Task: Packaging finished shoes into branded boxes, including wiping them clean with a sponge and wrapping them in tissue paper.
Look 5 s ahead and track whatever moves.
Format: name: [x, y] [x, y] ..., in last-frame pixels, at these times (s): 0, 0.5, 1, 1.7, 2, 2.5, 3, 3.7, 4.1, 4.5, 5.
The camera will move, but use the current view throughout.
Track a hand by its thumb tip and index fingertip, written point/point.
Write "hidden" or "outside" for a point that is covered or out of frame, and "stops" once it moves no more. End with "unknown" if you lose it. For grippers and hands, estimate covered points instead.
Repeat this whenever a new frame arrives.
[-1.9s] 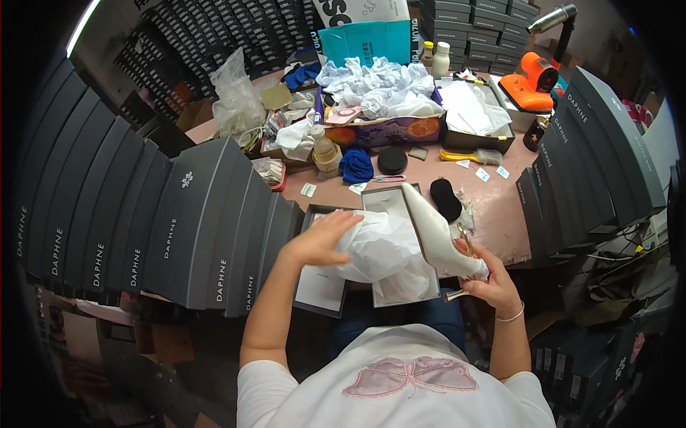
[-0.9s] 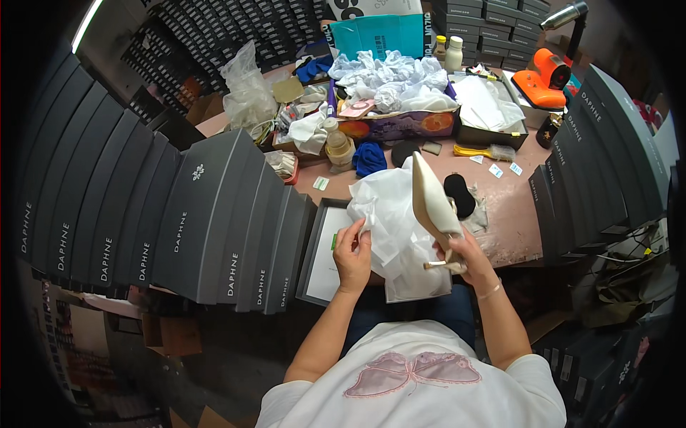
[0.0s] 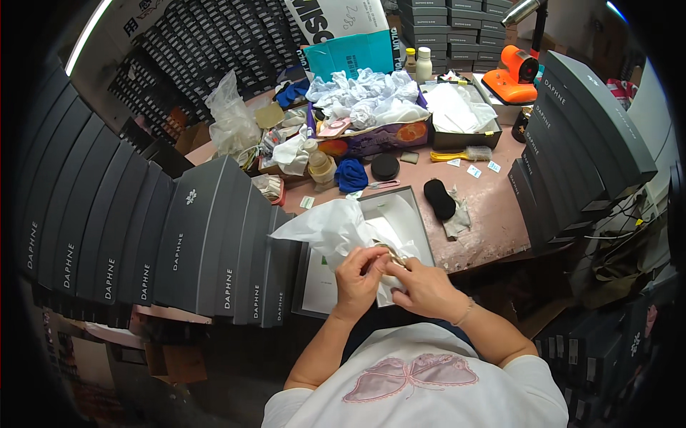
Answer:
white high-heeled shoe: [384, 248] [380, 256] [356, 265] [365, 268] [368, 270] hidden hidden hidden hidden hidden hidden
white tissue shoe bag: [330, 230] [331, 221] [334, 219] [336, 248] [339, 235] [355, 231] [372, 255] [418, 254] [488, 257] [438, 227] [396, 240]
shoe wrapped in white tissue: [386, 269] [386, 269] [386, 269] [386, 269] [386, 269] hidden hidden hidden [400, 261] [391, 264] [383, 266]
left hand: [383, 252]/[380, 249] [326, 241]/[322, 233] [345, 268]/[343, 261] [367, 279]/[370, 272] [326, 248]/[324, 246] [402, 307]/[403, 303] [342, 299]/[330, 274] [395, 265]/[379, 239] [408, 217]/[406, 215] [386, 245]/[381, 239] [353, 290]/[345, 289]
right hand: [398, 293]/[391, 270] [411, 295]/[406, 271] [370, 281]/[364, 264] [361, 288]/[358, 286] [389, 265]/[368, 276] [359, 263]/[353, 254] [354, 295]/[350, 280] [442, 278]/[419, 256] [506, 267]/[486, 251] [443, 239]/[438, 228] [412, 242]/[416, 213]

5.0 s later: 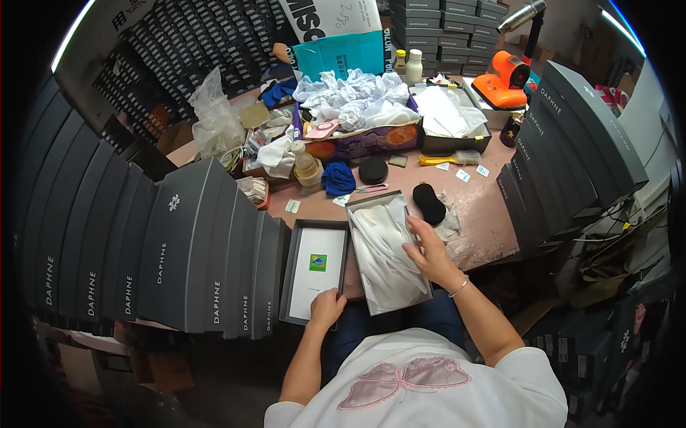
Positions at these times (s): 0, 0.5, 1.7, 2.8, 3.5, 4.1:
grey shoebox base: [388, 253] [427, 275] [592, 111] hidden hidden hidden
grey DAPHNE shoebox lid: [316, 272] [394, 247] [608, 83] hidden hidden hidden
grey DAPHNE shoebox lid: [177, 246] [177, 246] [177, 246] [282, 240] [366, 255] [300, 265]
grey shoebox base: hidden hidden hidden [234, 309] [345, 303] [350, 276]
left hand: [344, 296]/[336, 295] [355, 268]/[343, 253] [420, 297]/[424, 260] [330, 308]/[299, 299] [351, 259]/[351, 248] [326, 276]/[309, 257]
right hand: [407, 248]/[411, 219] [413, 248]/[420, 238] [636, 93]/[637, 103] [364, 212]/[349, 208] [419, 216]/[399, 220] [410, 263]/[406, 250]

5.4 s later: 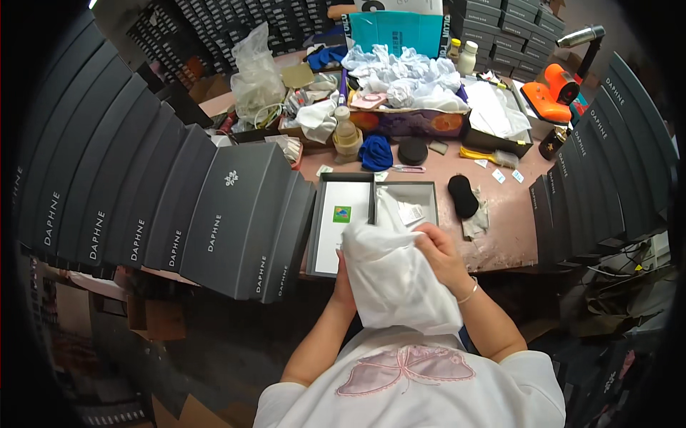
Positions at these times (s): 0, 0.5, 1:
shoe wrapped in white tissue: [394, 276] [358, 256] [392, 270]
left hand: [343, 248]/[378, 236] [324, 237]/[340, 224] [373, 246]/[374, 234]

